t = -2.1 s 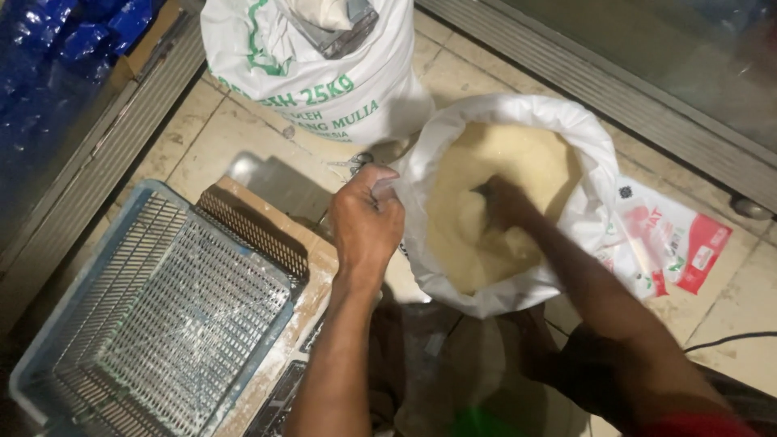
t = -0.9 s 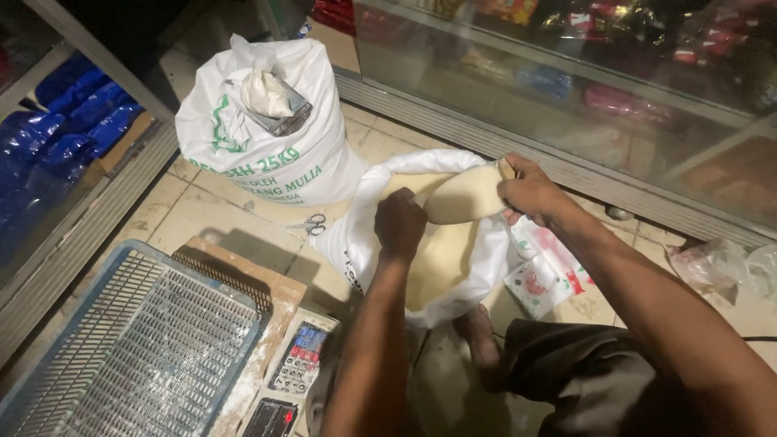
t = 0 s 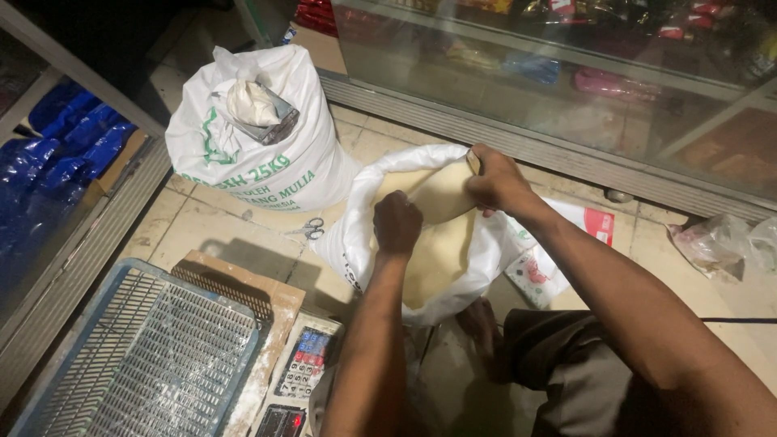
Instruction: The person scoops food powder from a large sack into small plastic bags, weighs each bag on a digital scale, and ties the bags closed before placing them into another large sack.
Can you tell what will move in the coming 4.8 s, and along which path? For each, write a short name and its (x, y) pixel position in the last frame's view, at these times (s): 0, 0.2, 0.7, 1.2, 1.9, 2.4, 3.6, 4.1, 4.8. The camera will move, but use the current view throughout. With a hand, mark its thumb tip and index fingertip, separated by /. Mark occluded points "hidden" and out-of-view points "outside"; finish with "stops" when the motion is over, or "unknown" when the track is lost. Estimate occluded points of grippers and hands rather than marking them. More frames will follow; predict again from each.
metal scoop: (444, 192) (441, 190) (420, 188) (447, 178) (434, 237) (426, 244) (430, 189) (427, 188) (422, 179)
left hand: (404, 207)/(408, 205) (403, 208)/(408, 205) (403, 209)/(405, 205) (388, 216)/(388, 212) (373, 209)/(379, 206) (369, 207)/(376, 207) (381, 196)/(390, 209) (383, 207)/(385, 209) (382, 202)/(387, 207)
right hand: (480, 184)/(466, 171) (472, 180)/(461, 165) (431, 172)/(427, 170) (456, 167)/(454, 158) (431, 212)/(433, 217) (446, 232)/(433, 221) (465, 177)/(452, 164) (460, 180)/(446, 167) (444, 174)/(437, 157)

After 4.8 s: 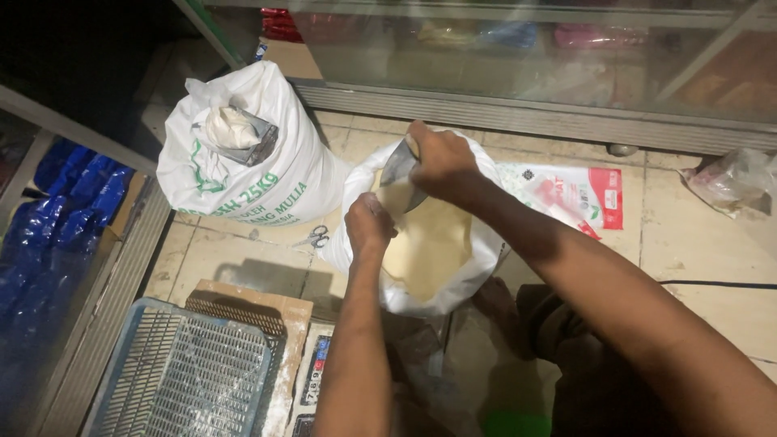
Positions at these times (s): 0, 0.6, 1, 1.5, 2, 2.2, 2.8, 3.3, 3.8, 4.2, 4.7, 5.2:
metal scoop: (402, 172) (390, 178) (440, 186) (438, 203) (436, 216) stops
small clear plastic bag: (393, 221) (396, 222) (390, 220) (395, 208) (400, 210) (403, 206) (402, 213) (403, 202) (388, 201) (389, 196) (408, 210) (424, 206)
left hand: (371, 200)/(378, 205) (381, 211)/(382, 209) (370, 211)/(373, 215) (378, 205)/(381, 206) (376, 198)/(381, 202) (373, 190)/(385, 196) (378, 194)/(385, 188) (387, 214)/(407, 222) (390, 218)/(385, 202) (338, 200)/(367, 190) (402, 195)/(391, 212) (404, 195)/(408, 208)
right hand: (424, 163)/(414, 147) (405, 155)/(391, 159) (437, 156)/(434, 146) (417, 196)/(412, 193) (416, 188)/(407, 194) (421, 196)/(418, 195) (422, 199)/(424, 197) (414, 189)/(421, 195) (397, 205)/(412, 214) (402, 207)/(422, 206) (427, 207)/(435, 209) (419, 196)/(428, 199)

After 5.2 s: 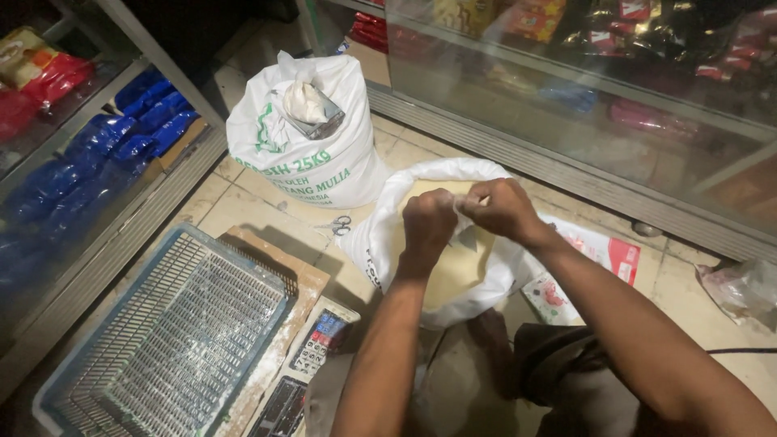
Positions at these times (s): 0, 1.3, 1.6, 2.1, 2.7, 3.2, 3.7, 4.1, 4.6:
small clear plastic bag: (460, 216) (191, 309) (199, 353) (219, 356) (202, 372) (228, 356) stops
left hand: (444, 201)/(445, 213) (158, 316)/(154, 330) (167, 354)/(183, 357) (213, 361)/(212, 359) (145, 377)/(144, 373) (68, 416)/(57, 413) (241, 361)/(229, 390) (408, 325)/(404, 319) (493, 301)/(489, 298)
right hand: (459, 205)/(466, 210) (201, 265)/(174, 275) (211, 328)/(199, 331) (224, 336)/(226, 336) (218, 340)/(214, 345) (258, 325)/(254, 325) (277, 316)/(288, 318) (395, 268)/(388, 263) (454, 220)/(464, 201)

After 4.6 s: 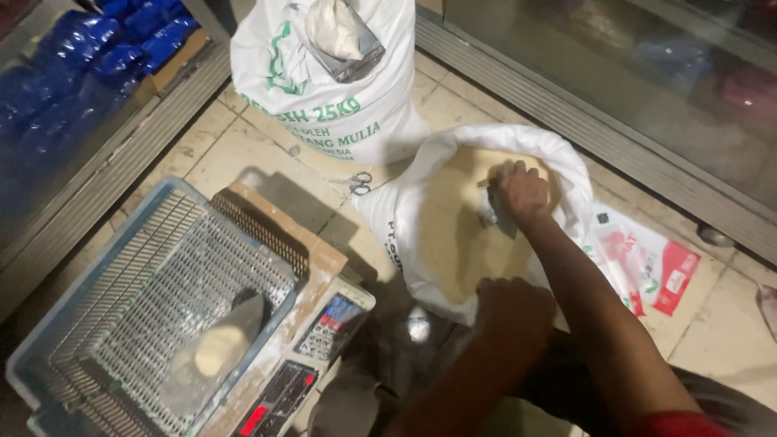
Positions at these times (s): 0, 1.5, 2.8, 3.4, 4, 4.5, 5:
metal scoop: (498, 204) (240, 367) outside (197, 378) (211, 362) (213, 345) (227, 322)
left hand: (542, 321)/(535, 315) (179, 361)/(195, 351) (194, 369)/(215, 350) (123, 402)/(150, 376) (141, 398)/(165, 373) (145, 376)/(170, 366) (159, 377)/(181, 360)
right hand: (494, 195)/(509, 174) (311, 264)/(294, 212) (230, 353)/(161, 348) (275, 306)/(233, 264) (276, 299)/(245, 259) (275, 289)/(246, 251) (290, 271)/(268, 232)

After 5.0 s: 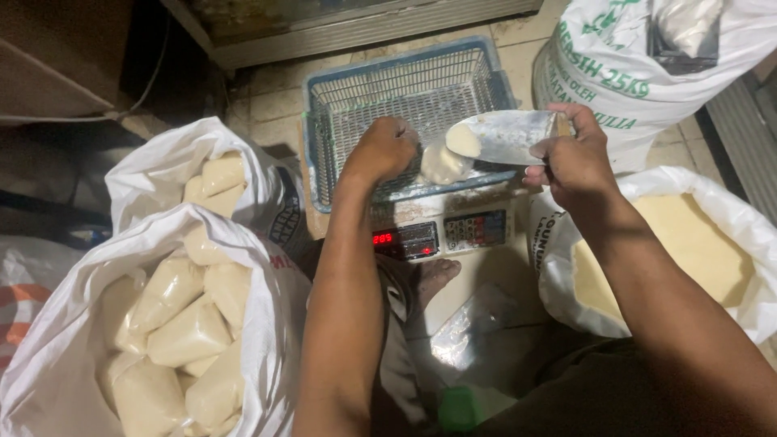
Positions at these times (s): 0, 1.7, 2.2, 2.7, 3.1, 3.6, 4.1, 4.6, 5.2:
metal scoop: (505, 136) (765, 221) (644, 116) (475, 131) (449, 142) (473, 139) (501, 133) (509, 131) (510, 133)
right hand: (542, 148)/(549, 112) outside (691, 137)/(719, 73) (503, 119)/(486, 83) (463, 125)/(456, 117) (503, 153)/(496, 99) (535, 146)/(544, 101) (543, 143)/(556, 102) (546, 144)/(559, 104)

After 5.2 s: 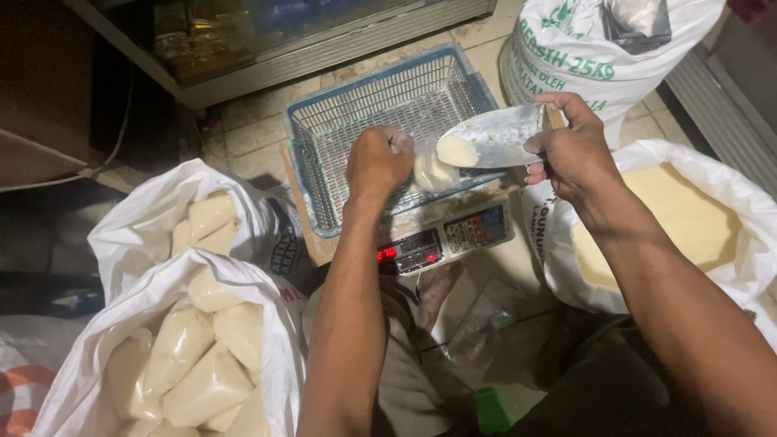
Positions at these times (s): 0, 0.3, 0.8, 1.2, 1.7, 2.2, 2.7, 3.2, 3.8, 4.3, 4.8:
metal scoop: (495, 137) (523, 137) (635, 149) (746, 200) (757, 214) (615, 139) (451, 146) (448, 149) (457, 148) (480, 139) (489, 137)
left hand: (406, 148)/(409, 153) (409, 150)/(410, 157) (410, 152)/(407, 156) (414, 155)/(411, 160) (426, 147)/(416, 166) (426, 158)/(428, 160) (425, 164)/(427, 167) (419, 170)/(422, 169) (428, 174)/(429, 163) (405, 154)/(409, 145) (401, 152)/(404, 141)
right hand: (532, 144)/(538, 103) (560, 144)/(568, 102) (673, 164)/(694, 125) outside outside (662, 153)/(673, 96) (484, 134)/(464, 117) (471, 121)/(465, 122) (488, 157)/(472, 114) (519, 146)/(518, 102) (527, 144)/(527, 103)

